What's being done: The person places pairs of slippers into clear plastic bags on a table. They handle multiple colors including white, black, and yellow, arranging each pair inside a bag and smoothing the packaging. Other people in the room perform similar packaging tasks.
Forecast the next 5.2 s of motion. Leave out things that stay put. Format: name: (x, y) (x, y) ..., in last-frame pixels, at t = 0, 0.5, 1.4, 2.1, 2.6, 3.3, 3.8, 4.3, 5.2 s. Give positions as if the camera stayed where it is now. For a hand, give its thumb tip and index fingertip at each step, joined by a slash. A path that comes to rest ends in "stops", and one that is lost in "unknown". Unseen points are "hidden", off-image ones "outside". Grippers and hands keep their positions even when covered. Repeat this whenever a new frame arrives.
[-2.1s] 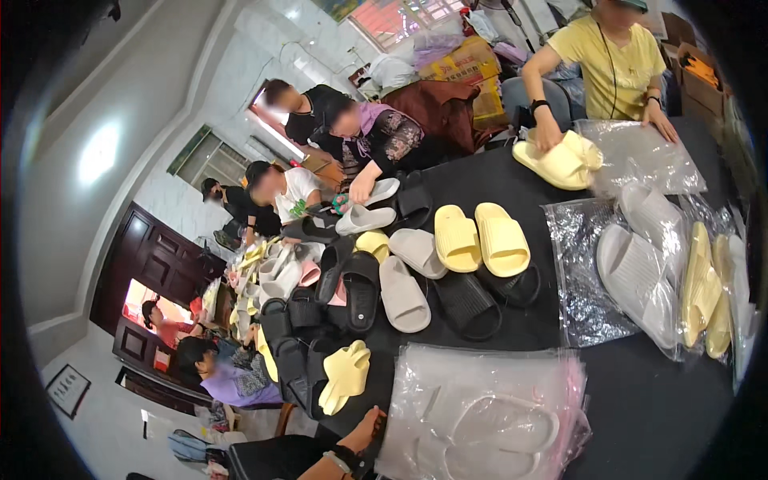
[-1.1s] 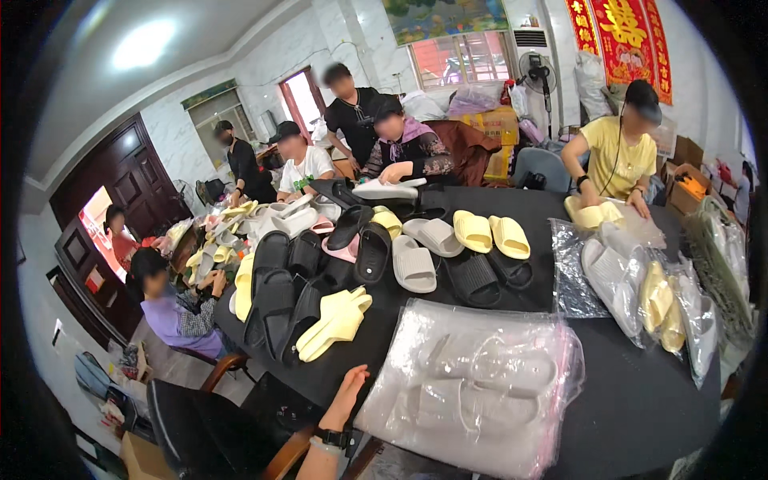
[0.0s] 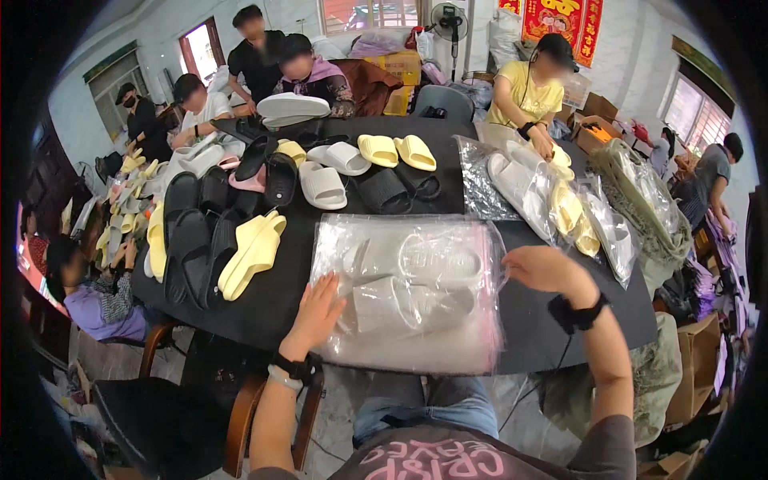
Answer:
pair of white slippers: (410, 282) (410, 282) (397, 287) (391, 294) (399, 291) (404, 289) (407, 291) (421, 287) (396, 339)
clear plastic bag: (414, 288) (408, 289) (403, 292) (396, 296) (399, 293) (394, 293) (401, 298) (404, 296) hidden
left hand: (341, 303)/(333, 277) (343, 311)/(331, 285) (311, 317)/(306, 321) (309, 311)/(300, 295) (326, 318)/(312, 298) (353, 293)/(336, 268) (355, 298)/(340, 273) (358, 300)/(341, 278) unknown
right hand: (507, 278)/(502, 265) (478, 321)/(475, 307) (478, 311)/(475, 311) (473, 324)/(458, 314) (458, 329)/(442, 295) (562, 298)/(552, 275) (414, 303)/(404, 274) (426, 292)/(418, 278) (440, 355)/(433, 329)

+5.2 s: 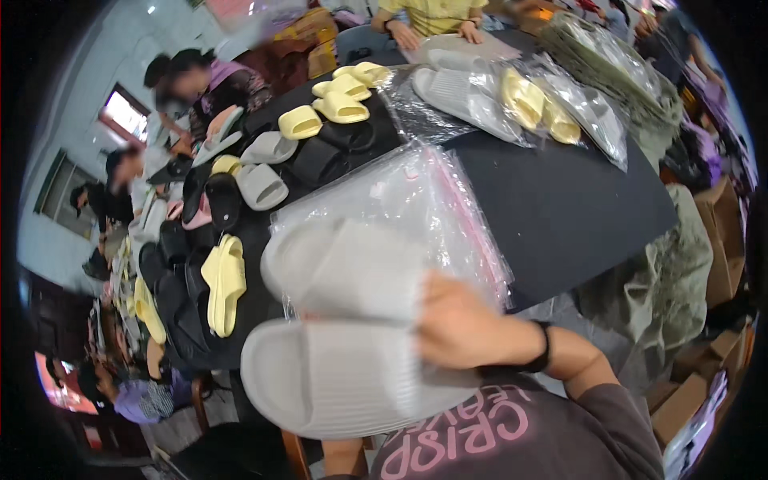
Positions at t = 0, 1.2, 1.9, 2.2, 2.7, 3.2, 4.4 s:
pair of white slippers: (360, 330) (423, 231) (422, 239) (422, 237) (423, 239) (408, 223) (375, 239)
right hand: (414, 334)/(397, 307) (432, 235)/(428, 214) (427, 243)/(424, 224) (424, 245)/(423, 226) (426, 241)/(428, 228) (438, 212)/(444, 201) (461, 292)/(456, 265)

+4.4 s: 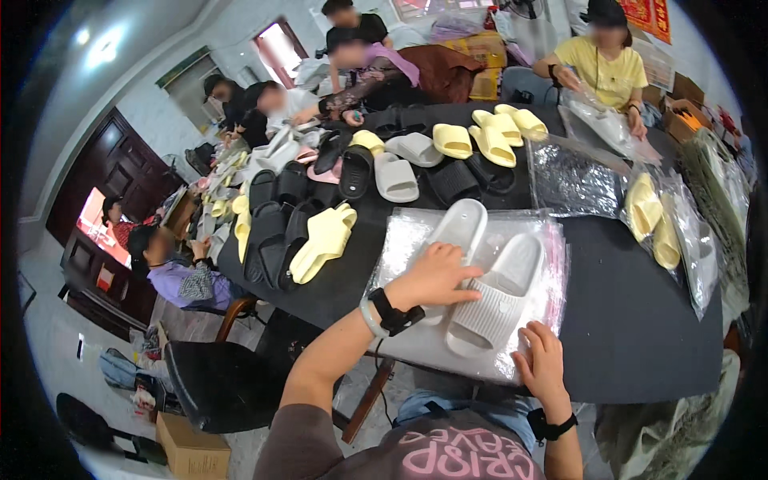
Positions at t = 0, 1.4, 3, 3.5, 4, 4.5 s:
pair of white slippers: (474, 278) (332, 241) (290, 225) stops
left hand: (473, 295)/(480, 270) (374, 265)/(365, 237) (323, 250)/(314, 226) (385, 299)/(376, 277) (374, 293)/(367, 275) (373, 304)/(359, 271)
right hand: (515, 356)/(525, 332) (523, 355)/(530, 333) (523, 356)/(530, 334) (573, 331)/(587, 308) (546, 335)/(569, 311) (599, 332)/(621, 289)

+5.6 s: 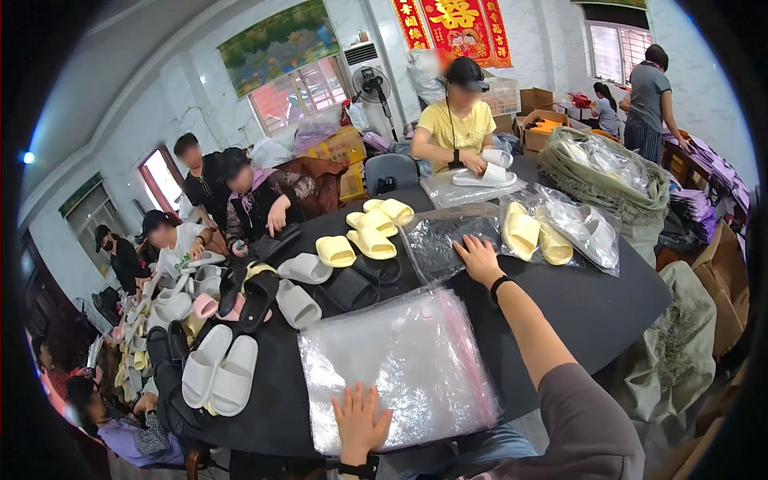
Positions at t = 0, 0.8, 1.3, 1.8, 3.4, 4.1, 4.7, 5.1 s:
pair of black slippers: (454, 240) (413, 193) (390, 368) (379, 378) (374, 388) (391, 379) (409, 381) (521, 334)
clear plastic bag: (454, 240) (422, 207) (400, 366) (386, 379) (388, 392) (390, 384) (398, 385) (397, 381)
left hand: (389, 411)/(371, 387) (392, 410)/(374, 387) (391, 417)/(366, 389) (293, 417)/(301, 404) (339, 440)/(331, 428) (326, 434)/(317, 423) (367, 409)/(342, 390) (383, 407)/(341, 390)
right hand: (467, 257)/(455, 240) (509, 181)/(499, 182) (451, 385)/(445, 377) (485, 421)/(459, 429) (428, 404)/(417, 393) (426, 380)/(428, 377) (442, 385)/(439, 384) (566, 344)/(561, 343)

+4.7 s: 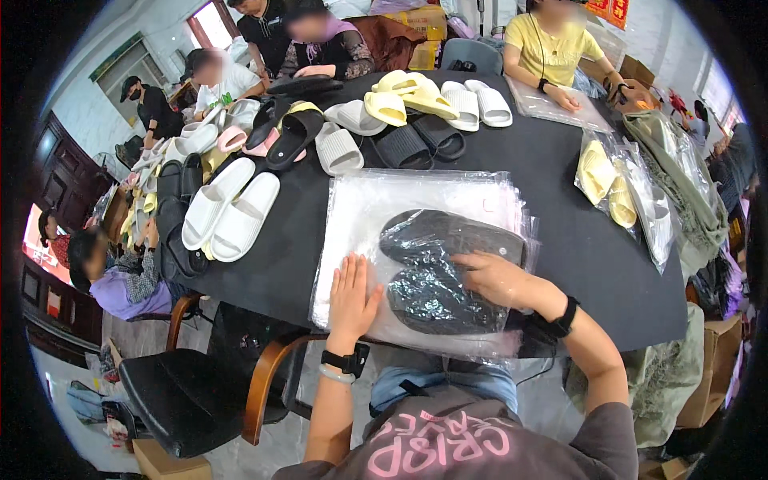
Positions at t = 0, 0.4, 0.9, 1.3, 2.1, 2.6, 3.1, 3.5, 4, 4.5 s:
pair of black slippers: (450, 270) (574, 273) (423, 268) (445, 256) (412, 239) (275, 167) (282, 158) stops
clear plastic bag: (426, 270) (426, 265) (431, 256) (431, 256) (431, 256) (431, 256) (433, 252) (427, 255) (429, 256) (432, 251)
left hand: (381, 287)/(360, 257) (398, 290)/(359, 256) (401, 307)/(383, 275) (372, 293)/(359, 266) (407, 247)/(402, 227) (280, 177)/(274, 151) (321, 257)/(315, 240) (330, 274)/(315, 246) (326, 269)/(315, 248) (397, 297)/(393, 264)
right hand: (473, 289)/(469, 286) (602, 308)/(600, 303) (443, 289)/(439, 282) (477, 305)/(479, 272) (476, 333)/(487, 297) (473, 333)/(482, 300) (518, 305)/(541, 271) (505, 281)/(523, 256) (515, 266)/(525, 246) (564, 183)/(560, 175)

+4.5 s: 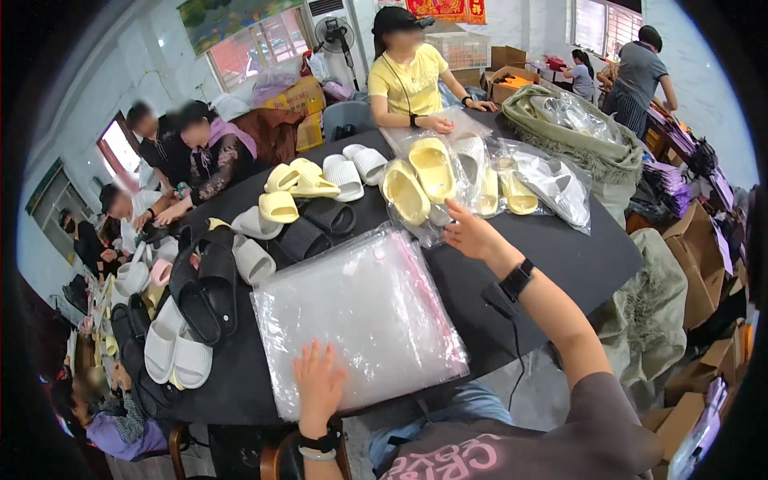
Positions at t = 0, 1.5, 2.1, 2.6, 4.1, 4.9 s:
pair of yellow slippers: (419, 180) (362, 336) (359, 335) (360, 339) (334, 333) (358, 326)
clear plastic bag: (422, 190) (361, 332) (368, 329) (361, 335) (348, 335) (342, 334)
left hand: (345, 372)/(330, 346) (355, 373)/(343, 350) (286, 384)/(275, 372) (303, 387)/(298, 374) (278, 375)/(270, 360) (310, 371)/(292, 354)
right hand: (451, 209)/(448, 202) (471, 282)/(458, 255) (454, 324)/(446, 308) (435, 319)/(426, 294) (408, 340)/(385, 320) (366, 347)/(357, 338)

